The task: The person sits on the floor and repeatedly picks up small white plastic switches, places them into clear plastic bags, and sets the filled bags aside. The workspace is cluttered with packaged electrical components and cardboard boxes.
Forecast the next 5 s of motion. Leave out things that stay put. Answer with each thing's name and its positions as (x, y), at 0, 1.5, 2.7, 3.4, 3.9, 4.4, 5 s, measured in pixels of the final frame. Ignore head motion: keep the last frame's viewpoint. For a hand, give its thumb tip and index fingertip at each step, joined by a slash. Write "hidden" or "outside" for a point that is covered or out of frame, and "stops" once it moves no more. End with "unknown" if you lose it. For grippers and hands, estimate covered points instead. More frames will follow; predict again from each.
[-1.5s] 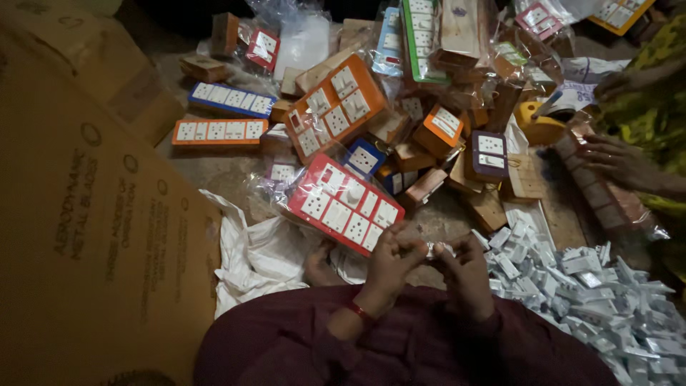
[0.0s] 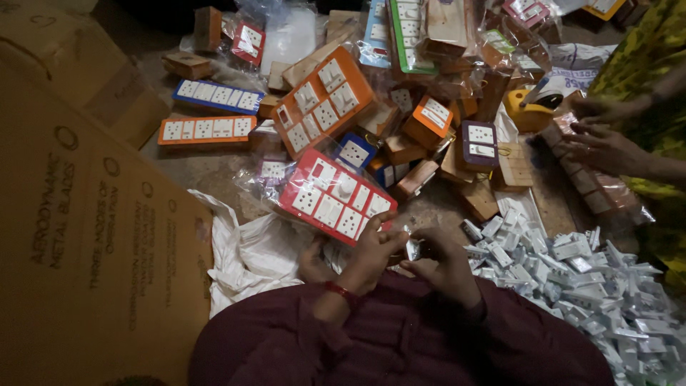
small white plastic switch: (412, 249) (408, 243) (414, 228) (424, 226) (412, 225) (406, 230) (403, 219)
left hand: (404, 235)/(395, 215) (411, 243)/(394, 209) (413, 232)/(400, 197) (411, 232)/(409, 210) (409, 231)/(401, 206) (405, 236)/(377, 203) (396, 222)/(383, 193)
right hand: (404, 264)/(413, 234) (414, 252)/(410, 233) (425, 237)/(415, 218) (425, 236)/(434, 215) (415, 239)/(419, 220) (405, 253)/(411, 227) (394, 274)/(390, 259)

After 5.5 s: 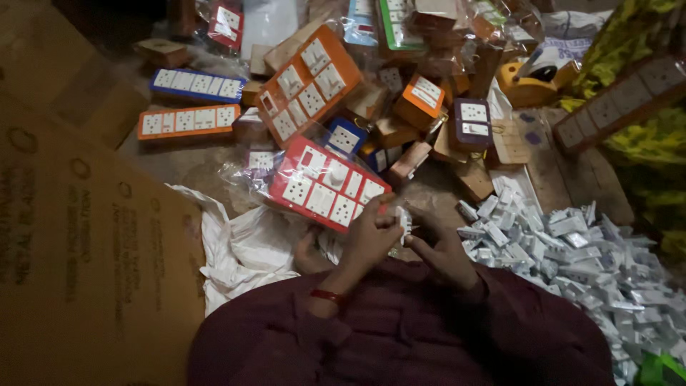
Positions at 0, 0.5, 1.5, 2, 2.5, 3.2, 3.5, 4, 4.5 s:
small white plastic switch: (403, 222) (402, 226) (401, 230) (398, 228) (406, 230) (417, 246) (418, 251) (402, 230) (384, 208)
left hand: (400, 228)/(389, 195) (396, 227)/(384, 197) (393, 233)/(373, 203) (405, 238)/(369, 193) (403, 228)/(387, 206) (406, 239)/(398, 214) (410, 245)/(391, 214) (421, 256)/(397, 215) (389, 221)/(380, 187)
right hand: (408, 238)/(406, 207) (408, 238)/(406, 215) (407, 245)/(404, 221) (409, 235)/(402, 222) (407, 239)/(405, 214) (419, 230)/(407, 227) (419, 232)/(408, 235) (426, 228)/(414, 230) (421, 240)/(421, 227)

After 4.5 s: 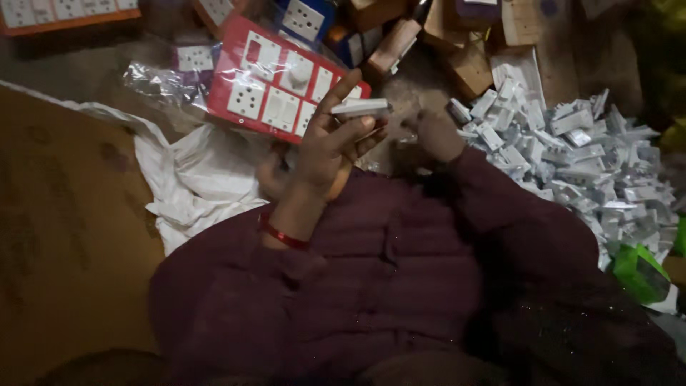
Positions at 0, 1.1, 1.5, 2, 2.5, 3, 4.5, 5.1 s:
small white plastic switch: (360, 107) (369, 107) (380, 115) (366, 117) (360, 98) (381, 114) (389, 130) (390, 119)
small white plastic switch: hidden (406, 122) (403, 115) (384, 120) (413, 114) (401, 125) hidden (410, 151)
left hand: (366, 125)/(354, 77) (387, 118)/(372, 78) (399, 128)/(380, 69) (382, 128)/(336, 74) (368, 110)/(326, 45) (395, 130)/(362, 59) (382, 133)/(361, 87) (388, 126)/(363, 90)
right hand: (404, 141)/(405, 125) (393, 132)/(402, 94) (404, 125)/(399, 110) (395, 132)/(392, 114) (421, 123)/(415, 115) (407, 134)/(401, 114) (383, 149)/(385, 111) (394, 134)/(391, 121)

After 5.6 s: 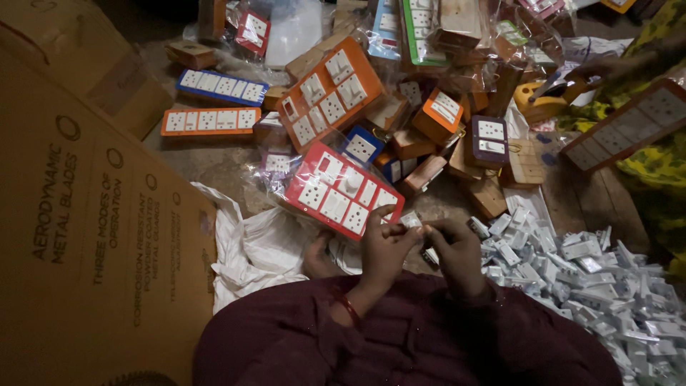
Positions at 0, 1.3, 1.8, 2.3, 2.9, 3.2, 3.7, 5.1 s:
small white plastic switch: (412, 221) (416, 220) (419, 219) (415, 217) (422, 218) (418, 219) (416, 228) (401, 237)
left hand: (419, 230)/(394, 208) (415, 229)/(400, 198) (421, 231)/(406, 201) (412, 223)/(405, 198) (419, 231)/(415, 202) (420, 231)/(415, 202) (430, 233)/(416, 207) (409, 245)/(394, 219)
right hand: (428, 229)/(424, 229) (437, 223)/(421, 215) (441, 220)/(437, 223) (488, 196)/(486, 206) (443, 227)/(438, 217) (437, 230)/(432, 222) (436, 228)/(429, 227) (426, 251)/(425, 246)

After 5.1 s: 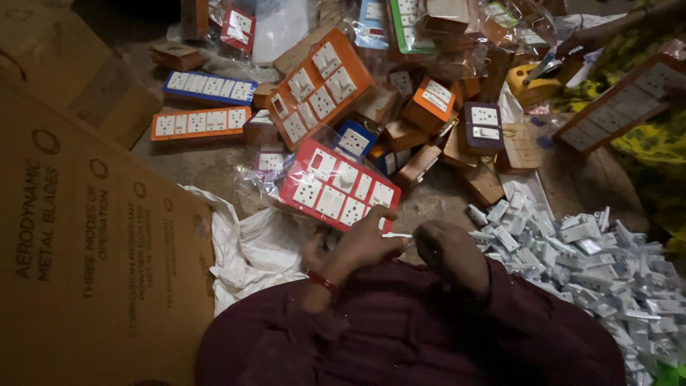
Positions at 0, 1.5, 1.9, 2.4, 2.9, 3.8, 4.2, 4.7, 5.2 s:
small white plastic switch: (397, 235) (408, 221) (407, 221) (415, 224) (412, 215) (415, 218) (414, 222) (416, 217) (422, 221)
left hand: (404, 242)/(389, 217) (417, 228)/(405, 204) (414, 232)/(405, 201) (412, 232)/(410, 204) (408, 213)/(398, 185) (424, 225)/(402, 196) (421, 226)/(404, 194) (416, 224)/(401, 192) (430, 231)/(405, 192)
right hand: (422, 248)/(421, 242) (421, 228)/(426, 225) (420, 224)/(416, 226) (424, 226)/(426, 232) (433, 224)/(427, 236) (422, 226)/(426, 224) (424, 227)/(424, 219) (428, 227)/(426, 219) (434, 216)/(431, 218)

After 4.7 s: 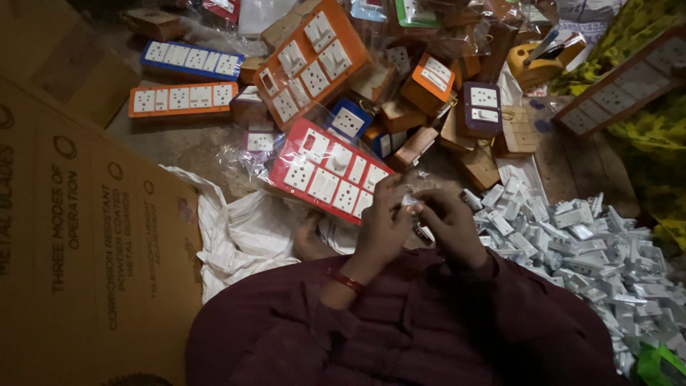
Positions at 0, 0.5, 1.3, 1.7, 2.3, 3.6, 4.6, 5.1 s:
small white plastic switch: (411, 200) (416, 204) (415, 210) (413, 212) hidden (391, 202) (392, 199) (401, 198)
left hand: (410, 208)/(396, 174) (424, 215)/(400, 174) (423, 219)/(409, 180) (419, 218)/(408, 181) (408, 223)/(407, 195) (412, 209)/(399, 186) (403, 202)/(391, 184) (402, 203)/(375, 188)
right hand: (422, 211)/(420, 202) (428, 199)/(425, 201) (432, 200)/(431, 197) (427, 211)/(425, 201) (424, 231)/(419, 217) (413, 211)/(405, 206) (411, 216)/(409, 208) (417, 217)/(423, 215)

